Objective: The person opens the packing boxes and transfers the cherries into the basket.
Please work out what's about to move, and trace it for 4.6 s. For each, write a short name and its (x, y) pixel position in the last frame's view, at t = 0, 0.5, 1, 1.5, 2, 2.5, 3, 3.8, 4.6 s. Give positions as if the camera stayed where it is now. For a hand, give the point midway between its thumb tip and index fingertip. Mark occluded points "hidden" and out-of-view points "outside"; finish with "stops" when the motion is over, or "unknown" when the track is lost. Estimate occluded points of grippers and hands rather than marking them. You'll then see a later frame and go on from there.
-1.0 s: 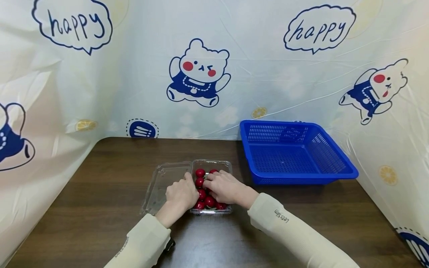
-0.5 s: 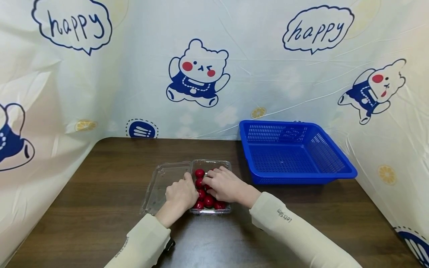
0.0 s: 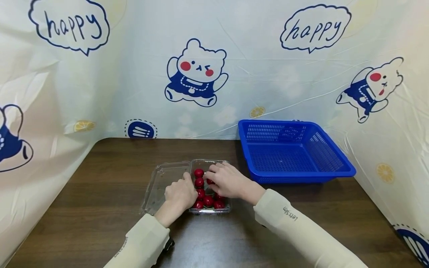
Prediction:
red cherry: (210, 181) (220, 163) (234, 150) (254, 140) (271, 138) (281, 144) (287, 150) (286, 156) hidden
right hand: (201, 184) (210, 166) (224, 152) (243, 143) (260, 141) (271, 146) (276, 153) (276, 158) (277, 157)

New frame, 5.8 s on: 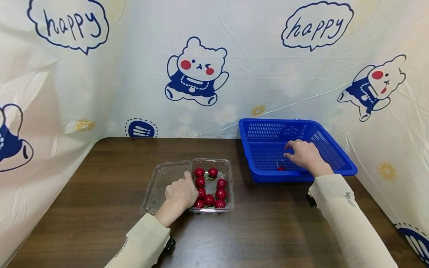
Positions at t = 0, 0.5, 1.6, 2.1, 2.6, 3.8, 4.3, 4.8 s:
right hand: (279, 152) (271, 147) (229, 150) (210, 167) (200, 190) (199, 201) stops

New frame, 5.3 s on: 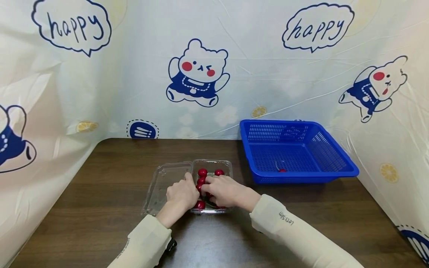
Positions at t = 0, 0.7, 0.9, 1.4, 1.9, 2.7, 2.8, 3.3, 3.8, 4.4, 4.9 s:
red cherry: (208, 196) (211, 186) (213, 179) (222, 164) (235, 154) (255, 142) (257, 141) (269, 142) (280, 143) (289, 148) (293, 151)
right hand: (201, 198) (202, 189) (204, 183) (212, 168) (224, 157) (244, 145) (247, 145) (259, 145) (270, 146) (279, 151) (284, 154)

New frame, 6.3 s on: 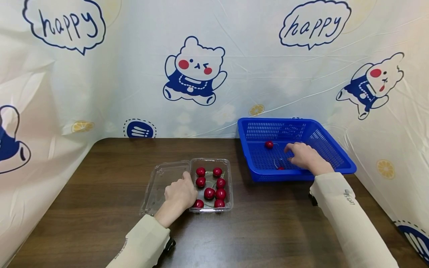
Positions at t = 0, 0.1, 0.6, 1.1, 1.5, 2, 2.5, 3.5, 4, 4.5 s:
right hand: (281, 156) (281, 156) (280, 154) (278, 151) (270, 147) (256, 146) (239, 146) (207, 175) (200, 188) (200, 195)

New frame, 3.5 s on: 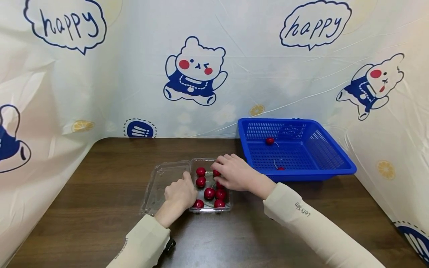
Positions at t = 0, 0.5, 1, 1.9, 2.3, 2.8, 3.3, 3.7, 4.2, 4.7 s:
red cherry: (209, 194) (209, 194) (208, 195) (207, 196) hidden hidden hidden (209, 190) (210, 183) (216, 169)
right hand: (208, 175) (201, 188) (200, 195) (200, 198) (201, 198) (201, 197) (200, 194) (200, 191) (201, 186) (207, 171)

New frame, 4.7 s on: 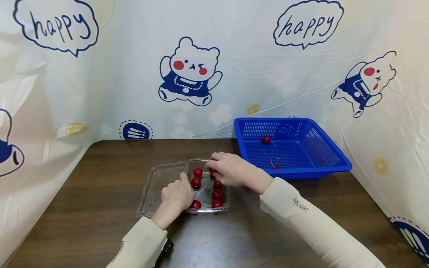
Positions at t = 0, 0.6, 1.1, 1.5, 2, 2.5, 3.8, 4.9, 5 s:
red cherry: (212, 169) (226, 154) (240, 145) (248, 142) (255, 140) (264, 141) (285, 149) (287, 165) (287, 165)
right hand: (203, 172) (216, 156) (230, 148) (237, 145) (245, 143) (254, 144) (276, 151) stops

